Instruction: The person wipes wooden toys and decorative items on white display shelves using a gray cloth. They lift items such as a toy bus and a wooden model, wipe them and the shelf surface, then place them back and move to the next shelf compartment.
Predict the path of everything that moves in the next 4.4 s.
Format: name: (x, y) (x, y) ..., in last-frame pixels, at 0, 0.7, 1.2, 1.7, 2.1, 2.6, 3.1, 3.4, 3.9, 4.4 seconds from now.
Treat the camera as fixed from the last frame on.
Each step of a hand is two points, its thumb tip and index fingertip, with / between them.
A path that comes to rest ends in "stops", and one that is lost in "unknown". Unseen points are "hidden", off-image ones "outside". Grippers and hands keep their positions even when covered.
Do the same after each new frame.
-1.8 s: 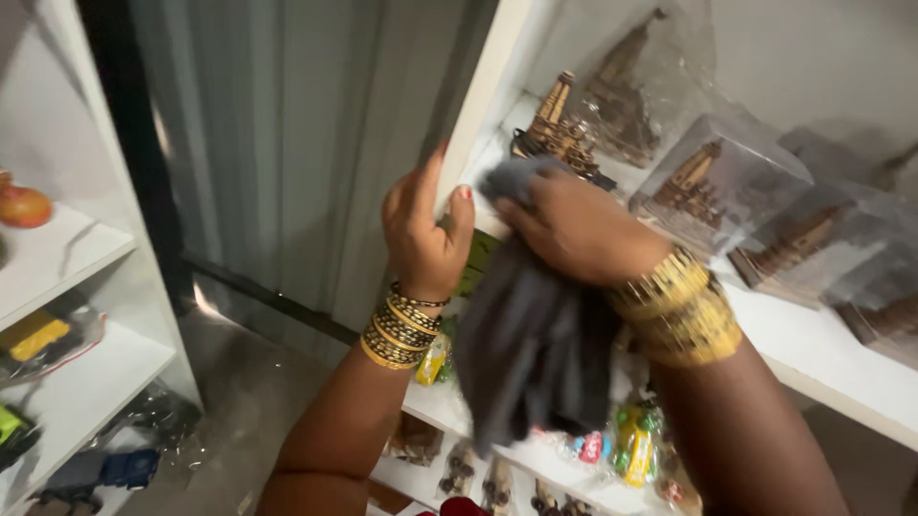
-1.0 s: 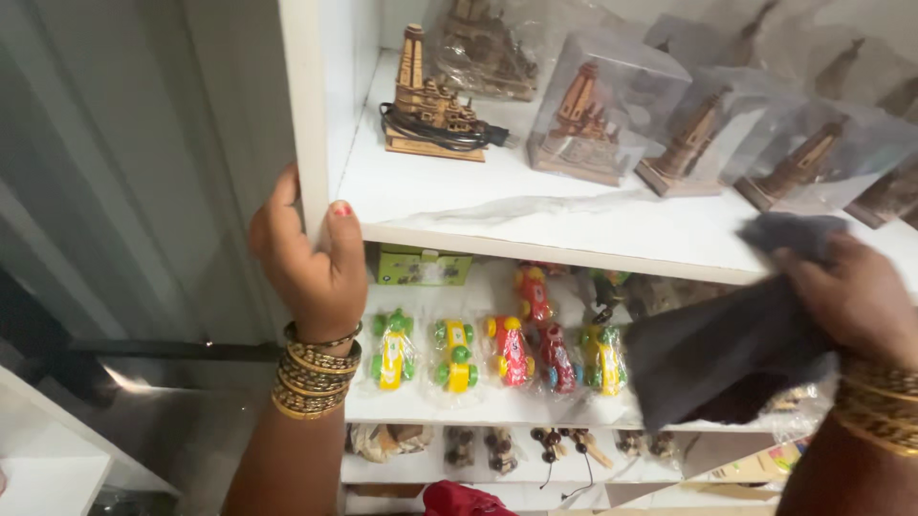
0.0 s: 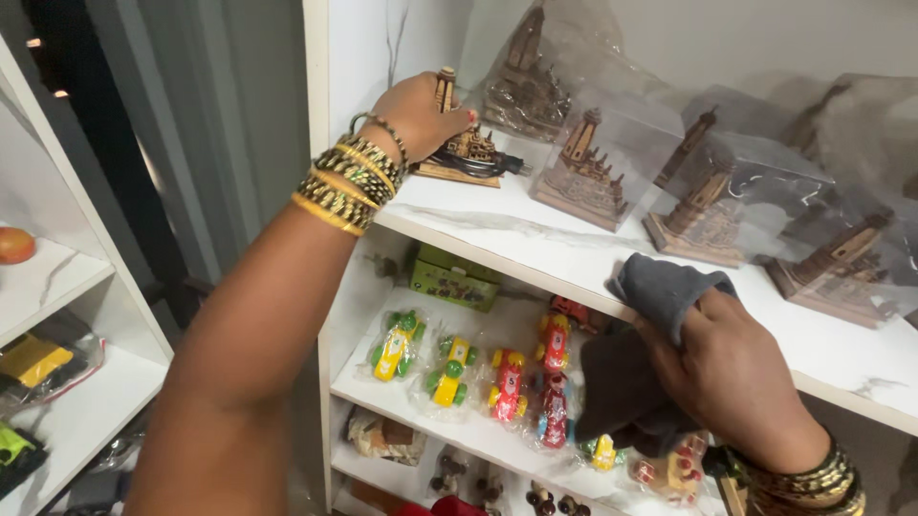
gray cloth: (648, 344) (677, 445) (678, 501) (618, 493) (629, 470) (628, 489) (591, 463) (595, 464) (655, 514) (623, 505)
wooden temple model with black cord: (462, 143) (534, 363) (554, 412) (554, 422) (565, 420) (567, 426) (554, 409) (554, 408) (570, 469) outside
left hand: (472, 115)/(440, 114) (494, 359)/(499, 319) (500, 351)/(519, 340) (533, 368)/(546, 369) (553, 376)/(557, 374) (559, 391)/(560, 385) (571, 404)/(573, 400) (572, 407)/(573, 401) (563, 455)/(567, 438) outside
right hand: (638, 330)/(643, 291) (706, 427)/(725, 393) (668, 487)/(688, 461) (618, 483)/(620, 452) (645, 475)/(642, 437) (621, 491)/(621, 451) (589, 491)/(583, 455) (581, 488)/(583, 450) (683, 515)/(693, 485) outside

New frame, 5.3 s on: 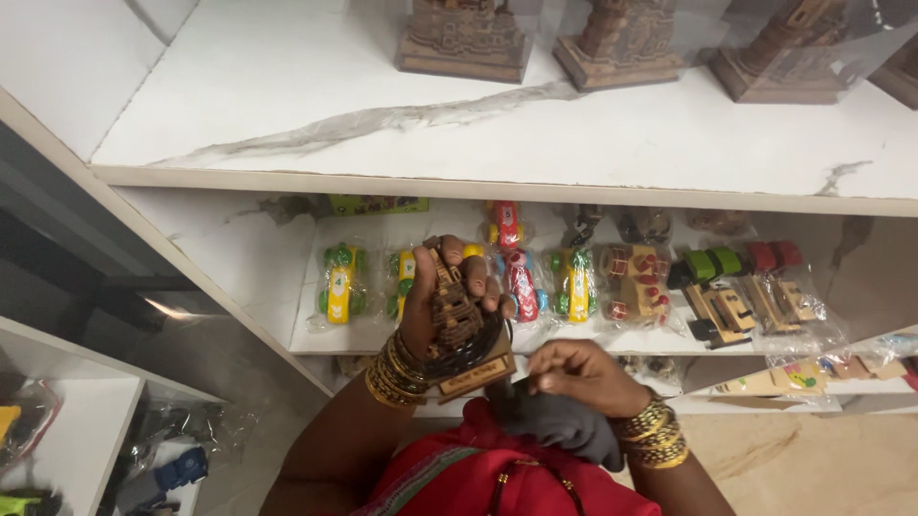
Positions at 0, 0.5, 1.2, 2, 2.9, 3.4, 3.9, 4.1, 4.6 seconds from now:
gray cloth: (559, 423) (572, 425) (565, 435) (536, 393) (486, 379) (536, 368) (644, 53) (533, 128) (493, 84)
wooden temple model with black cord: (462, 322) (476, 341) (516, 315) (543, 305) outside outside stops
wooden temple model in clear box: (465, 34) (465, 34) (465, 34) (465, 34) (465, 34) outside outside outside outside
left hand: (422, 249)/(459, 267) (440, 281)/(464, 285) (498, 298)/(490, 283) (541, 348)/(526, 269) outside outside outside outside outside
right hand: (534, 388)/(520, 369) (559, 385)/(548, 388) (566, 363)/(548, 372) (556, 316)/(538, 307) (518, 356)/(510, 357) (569, 370)/(551, 327) outside (448, 23)/outside outside

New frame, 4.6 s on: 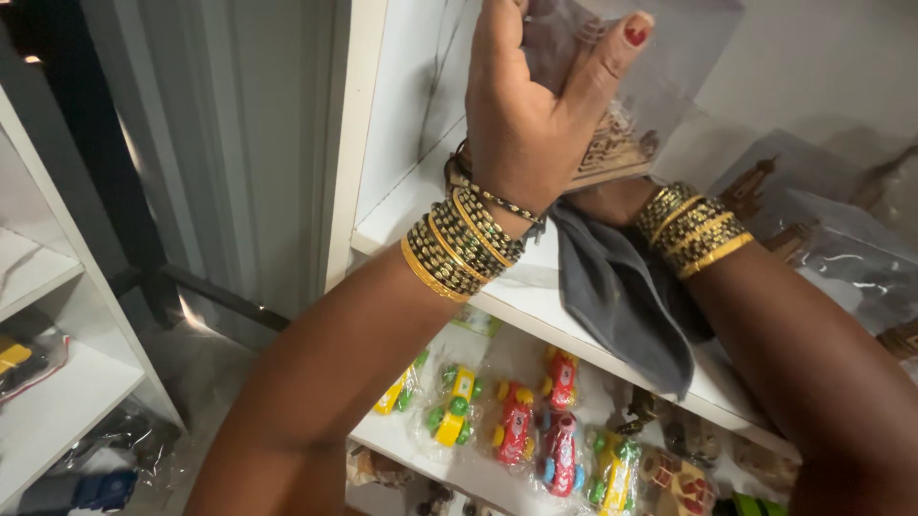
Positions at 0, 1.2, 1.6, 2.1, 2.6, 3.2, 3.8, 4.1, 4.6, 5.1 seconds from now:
gray cloth: (624, 294) (645, 312) (766, 456) (797, 472) (789, 451) (781, 462) (766, 451) outside outside outside
wooden temple model in clear box: (624, 93) (611, 117) (692, 181) (678, 227) (678, 227) (678, 227) (678, 227) (678, 227) (678, 227) hidden
wooden temple model in plastic bag: hidden hidden hidden hidden (600, 130) (604, 138) (764, 99) (654, 448) outside outside
left hand: (635, 37)/outside (604, 62)/(550, 61) (691, 125)/(657, 77) unknown
right hand: (547, 179)/(536, 146) (618, 230)/(618, 214) (767, 452)/(733, 385) (807, 456)/(779, 402) (819, 446)/(787, 397) (819, 446)/(791, 398) (778, 429)/(817, 360) (799, 429)/(833, 391) outside outside

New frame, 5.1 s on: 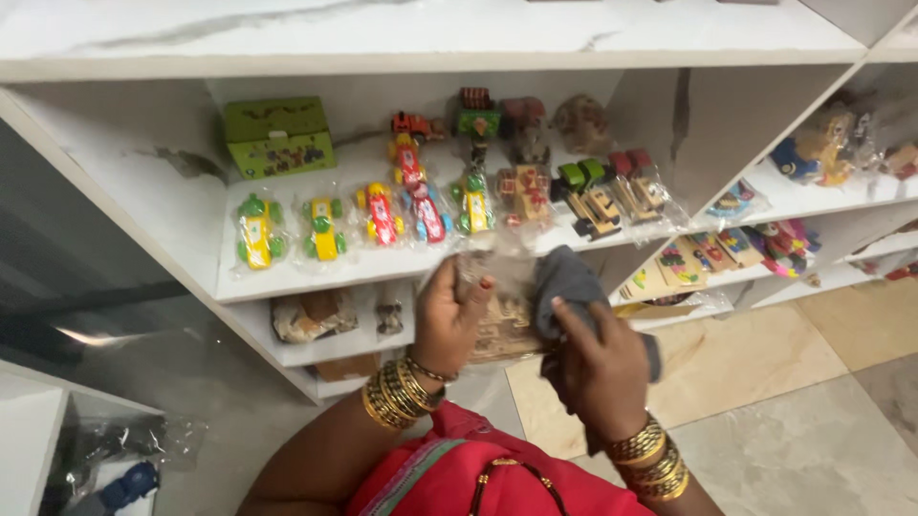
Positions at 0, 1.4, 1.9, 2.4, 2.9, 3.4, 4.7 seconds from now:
gray cloth: (574, 308) (635, 351) (617, 344) (579, 371) (556, 382) (598, 348) (601, 366)
wooden temple model in plastic bag: (502, 308) (515, 307) (527, 312) (509, 350) (479, 342) (514, 379) (507, 286)
left hand: (488, 278)/(483, 256) (441, 288)/(459, 280) (475, 278)/(495, 276) (487, 286)/(501, 268) (498, 295)/(522, 287) (490, 293)/(522, 300) (484, 223)/(456, 234)
right hand: (571, 344)/(560, 302) (629, 356)/(656, 324) (607, 356)/(616, 328) (603, 396)/(602, 359) (583, 461)/(543, 462) (634, 397)/(600, 363) (613, 359)/(595, 334)

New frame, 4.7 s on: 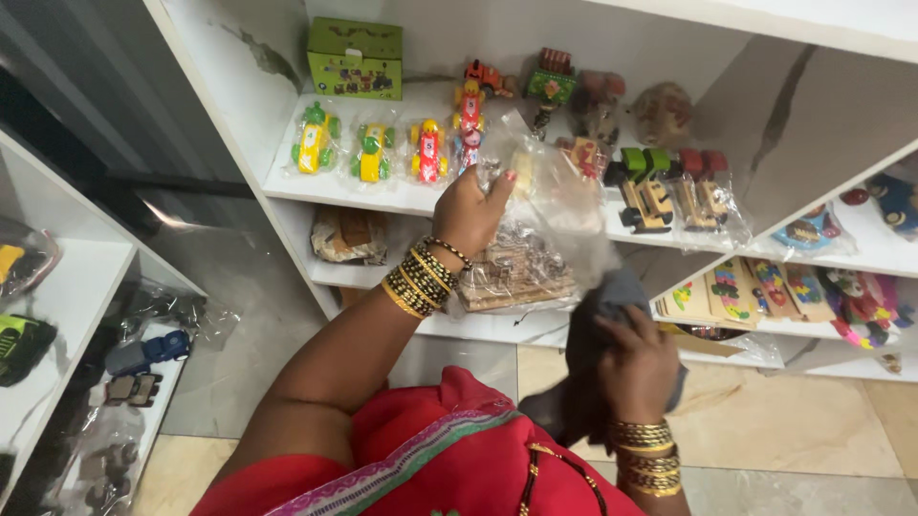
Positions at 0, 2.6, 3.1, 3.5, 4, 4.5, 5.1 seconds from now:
gray cloth: (600, 351) (585, 22) (581, 17) outside (560, 4) (561, 11) (703, 59)
wooden temple model in plastic bag: (524, 244) hidden hidden outside stops
right hand: (614, 348)/(602, 317) (611, 7)/outside outside outside outside outside (763, 14)/outside

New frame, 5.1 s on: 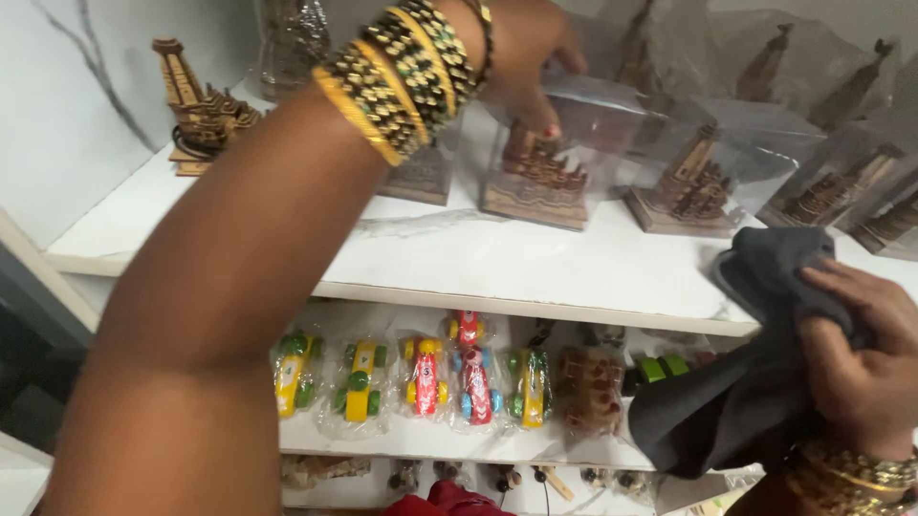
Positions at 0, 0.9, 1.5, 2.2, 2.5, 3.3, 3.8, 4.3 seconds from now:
gray cloth: (746, 351) (771, 347) (767, 341) (773, 342) (780, 343) (802, 349) (705, 319) (902, 372)
wooden temple model in clear box: (556, 155) (604, 171) stops
wooden temple model in clear box: (703, 172) (703, 172) (703, 172) (703, 172) (703, 172) (681, 178) (698, 155) (690, 179)
wooden temple model in clear box: (567, 71) (631, 111) (633, 102) (667, 89) (688, 82) stops
left hand: (543, 135)/(562, 80) (631, 114)/(651, 32) (621, 99)/(616, 17) unknown
right hand: (810, 316)/(807, 280) (828, 315)/(825, 277) (819, 322)/(819, 287) (821, 322)/(825, 287) (830, 327)/(833, 284) (875, 308)/(885, 271) (739, 285)/(706, 246) outside

